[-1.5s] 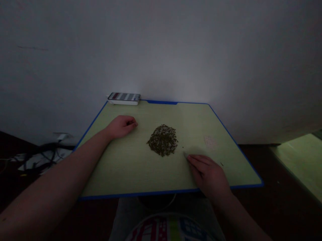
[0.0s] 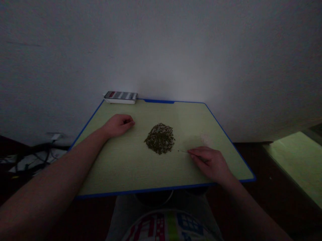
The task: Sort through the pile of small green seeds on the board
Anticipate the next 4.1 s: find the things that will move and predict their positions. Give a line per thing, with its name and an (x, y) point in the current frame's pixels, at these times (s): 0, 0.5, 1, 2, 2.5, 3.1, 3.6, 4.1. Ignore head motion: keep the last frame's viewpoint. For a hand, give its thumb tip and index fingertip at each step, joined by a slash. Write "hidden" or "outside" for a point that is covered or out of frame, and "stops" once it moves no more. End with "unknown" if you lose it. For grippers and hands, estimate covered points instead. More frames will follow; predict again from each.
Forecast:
clear plastic scraper: (189, 153) (187, 154) (186, 160) (197, 161) (170, 168) (177, 156) (183, 145) (176, 152)
right hand: (194, 156)/(186, 153) (188, 155)/(181, 153) (186, 161)/(179, 158) (207, 164)/(199, 167) (178, 167)/(173, 173) (183, 162)/(175, 154) (188, 151)/(181, 145) (180, 158)/(174, 149)

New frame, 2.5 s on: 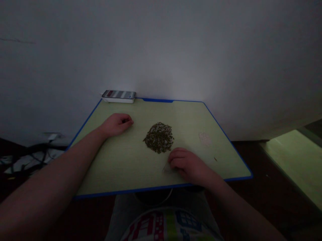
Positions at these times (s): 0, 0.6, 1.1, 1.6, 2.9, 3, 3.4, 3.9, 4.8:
clear plastic scraper: (169, 167) (176, 155) (182, 144) (175, 151) (193, 133) (200, 130) (195, 127) (209, 123) (208, 124)
right hand: (177, 166)/(172, 172) (182, 161)/(174, 153) (187, 150)/(180, 144) (179, 157)/(173, 148) (198, 139)/(194, 139) (203, 133)/(200, 131) (199, 126)/(193, 127) (212, 126)/(208, 124) (212, 127)/(208, 123)

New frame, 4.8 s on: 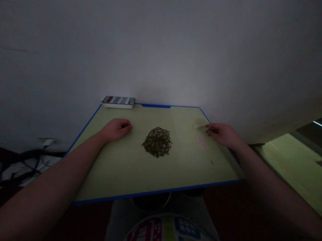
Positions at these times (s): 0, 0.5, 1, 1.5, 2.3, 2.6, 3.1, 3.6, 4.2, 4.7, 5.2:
clear plastic scraper: (205, 129) (183, 152) (181, 135) (177, 142) (177, 146) (176, 146) (176, 146) (175, 147) (174, 148) (174, 151) (173, 151)
right hand: (208, 131)/(204, 127) (188, 156)/(180, 151) (187, 139)/(181, 133) (184, 142)/(177, 140) (184, 146)/(177, 142) (183, 147)/(175, 143) (182, 145)/(175, 142) (182, 147)/(175, 144) (181, 148)/(173, 144) (181, 150)/(173, 147) (180, 151)/(172, 147)

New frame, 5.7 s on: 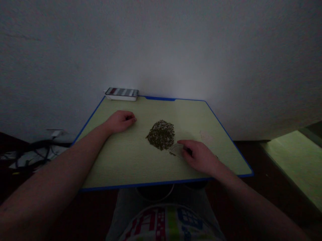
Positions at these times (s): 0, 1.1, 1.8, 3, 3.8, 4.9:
clear plastic scraper: (177, 149) (164, 173) (156, 170) (156, 174) (187, 153) (193, 148)
right hand: (184, 150)/(177, 143) (173, 173)/(164, 163) (164, 168)/(154, 161) (165, 170)/(152, 165) (190, 157)/(187, 149) (196, 149)/(193, 142)

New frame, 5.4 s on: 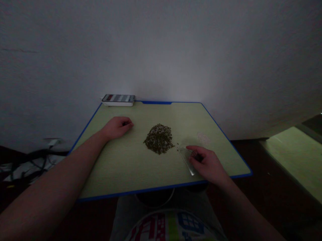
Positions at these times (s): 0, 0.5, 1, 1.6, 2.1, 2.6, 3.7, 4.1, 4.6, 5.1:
clear plastic scraper: (188, 158) (184, 155) (186, 153) (194, 152) (193, 153) (191, 151) (195, 141) (185, 149) (187, 141) (184, 145)
right hand: (190, 157)/(186, 149) (187, 155)/(182, 146) (188, 153)/(186, 144) (197, 153)/(195, 145) (196, 154)/(194, 146) (194, 152)/(191, 144) (199, 145)/(194, 136) (191, 152)/(183, 144) (191, 144)/(184, 136) (190, 148)/(182, 141)

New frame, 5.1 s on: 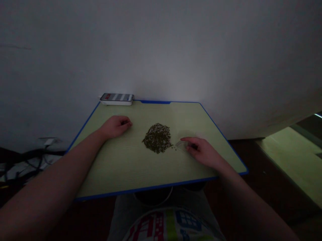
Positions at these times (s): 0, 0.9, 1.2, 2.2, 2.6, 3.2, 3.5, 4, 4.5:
clear plastic scraper: (182, 145) (185, 141) (180, 143) (175, 149) (169, 159) (163, 180) (161, 172) (159, 181) (181, 147)
right hand: (188, 147)/(180, 140) (191, 143)/(183, 137) (186, 145)/(178, 139) (181, 150)/(172, 144) (177, 161)/(165, 153) (173, 181)/(158, 175) (170, 173)/(158, 166) (168, 180)/(153, 175) (185, 150)/(181, 141)

